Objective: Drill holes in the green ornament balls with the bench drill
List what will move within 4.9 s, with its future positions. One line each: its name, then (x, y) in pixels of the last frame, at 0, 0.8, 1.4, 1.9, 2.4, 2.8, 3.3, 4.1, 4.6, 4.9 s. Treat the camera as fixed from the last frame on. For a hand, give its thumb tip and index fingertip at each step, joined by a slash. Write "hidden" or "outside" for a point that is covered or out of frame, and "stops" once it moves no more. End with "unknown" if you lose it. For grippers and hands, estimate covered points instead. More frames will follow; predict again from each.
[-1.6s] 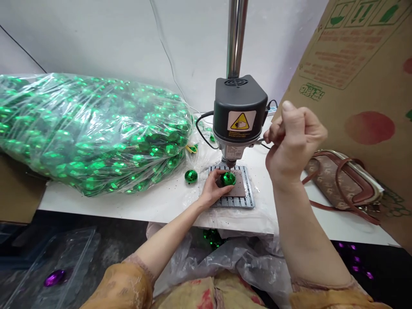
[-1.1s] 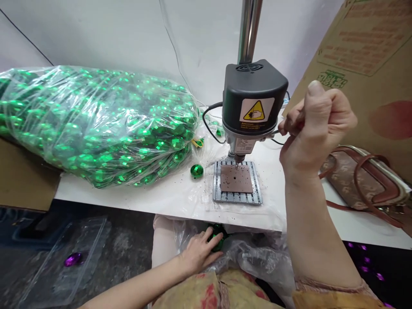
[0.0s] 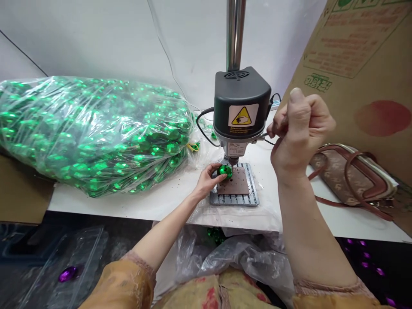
green ornament ball: (225, 172) (230, 175) (232, 176) (232, 175) (232, 176) (231, 176) (208, 244) hidden hidden hidden
drill feed lever with red knob: (269, 133) (270, 132) (269, 138) (269, 142) (266, 149) (269, 132) (269, 132) (267, 131) (270, 131) (272, 132)
left hand: (228, 175)/(221, 166) (236, 180)/(230, 167) (238, 183)/(231, 169) (239, 183)/(231, 169) (238, 183)/(231, 170) (238, 182)/(229, 169) (221, 261)/(215, 236) (203, 151)/(206, 146) (222, 167)/(222, 165) (232, 174)/(228, 167)
right hand: (297, 88)/(290, 124) (299, 88)/(292, 124) (299, 112)/(288, 146) (289, 140)/(287, 167) (277, 155)/(284, 177) (288, 89)/(290, 126) (291, 91)/(290, 124) (294, 93)/(289, 124) (299, 89)/(291, 125) (297, 92)/(290, 125)

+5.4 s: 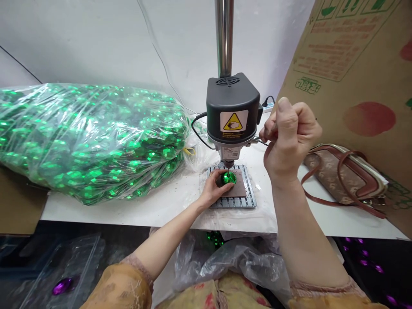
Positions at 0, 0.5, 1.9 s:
green ornament ball: (229, 179) (228, 178) (222, 190)
drill feed lever with red knob: (261, 137) (260, 146) (261, 139)
left hand: (234, 183)/(228, 172) (234, 183)/(228, 172) (228, 195)/(220, 186)
right hand: (282, 100)/(279, 131) (280, 139)/(282, 165) (277, 103)/(282, 134)

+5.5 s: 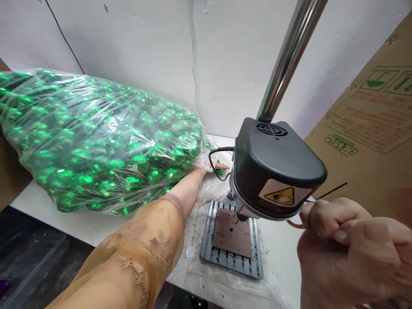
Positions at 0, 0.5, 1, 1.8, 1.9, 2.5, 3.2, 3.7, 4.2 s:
green ornament ball: hidden hidden (212, 184) (211, 194) (211, 199) (198, 197) (223, 212) (230, 213) (231, 214)
drill feed lever with red knob: (305, 209) (307, 219) (309, 223) (309, 225) (310, 224) (309, 223) (315, 227) (317, 227) (312, 223)
right hand: (355, 213)/(352, 252) (366, 217)/(347, 246) (361, 214)/(344, 243) (362, 214)/(343, 244) (365, 216)/(347, 245) (359, 214)/(351, 244) (383, 219)/(346, 237) (382, 220)/(349, 240) (383, 216)/(351, 244)

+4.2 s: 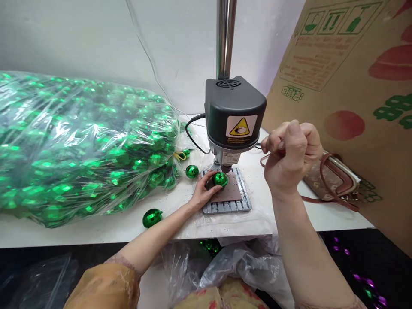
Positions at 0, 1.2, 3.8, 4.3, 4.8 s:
green ornament ball: (220, 179) (224, 183) (235, 182) stops
left hand: (222, 186)/(218, 173) (229, 187)/(222, 177) (250, 88)/(255, 91) unknown
right hand: (295, 119)/(287, 150) (294, 135)/(285, 165) (280, 132)/(275, 161) stops

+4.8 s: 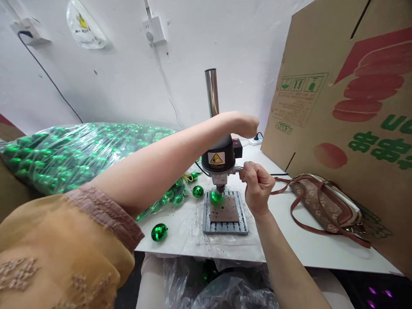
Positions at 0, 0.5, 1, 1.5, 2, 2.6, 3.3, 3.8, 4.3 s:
green ornament ball: (217, 197) (217, 197) (217, 197) (220, 201) (221, 202) (219, 202) (199, 219) (195, 221) (200, 228)
drill feed lever with red knob: (241, 170) (242, 170) (241, 170) (241, 170) (240, 170) (240, 158) stops
left hand: (250, 129)/(257, 131) (178, 187)/(183, 191) (224, 214)/(213, 188) (228, 208)/(223, 195) (228, 209)/(223, 194) (228, 209)/(222, 195) (219, 230)/(207, 211) (221, 236)/(211, 216) (225, 245)/(217, 219)
right hand: (245, 164)/(249, 183) (246, 164)/(249, 183) (247, 164)/(248, 182) (248, 164)/(249, 181) (247, 161)/(249, 181) (239, 128)/(244, 145) (241, 134)/(241, 144) (219, 227)/(213, 216) (235, 221)/(227, 229)

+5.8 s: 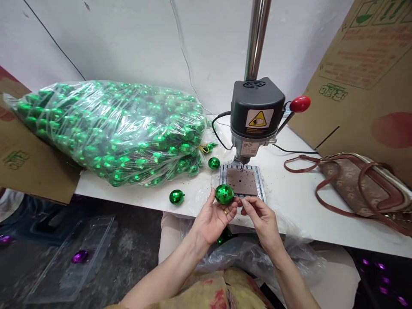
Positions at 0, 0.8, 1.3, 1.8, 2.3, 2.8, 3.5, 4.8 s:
green ornament ball: (224, 195) (229, 196) (235, 198) (237, 199) (230, 219) (218, 248) hidden hidden
green ornament ball: (176, 197) (176, 197) (176, 197) (176, 197) (176, 197) (176, 197) (186, 192) (214, 180)
left hand: (216, 186)/(232, 192) (217, 188)/(236, 195) (246, 212)/(228, 193) (247, 213)/(230, 195) (236, 231)/(228, 214) (223, 253)/(221, 239) (191, 188)/(190, 183) (209, 173)/(214, 174)
right hand: (242, 201)/(240, 202) (247, 199)/(241, 197) (253, 197)/(245, 195) (252, 198)/(246, 196) (244, 213)/(239, 212) (252, 282)/(266, 296) (309, 169)/(301, 170) (274, 110)/(267, 110)

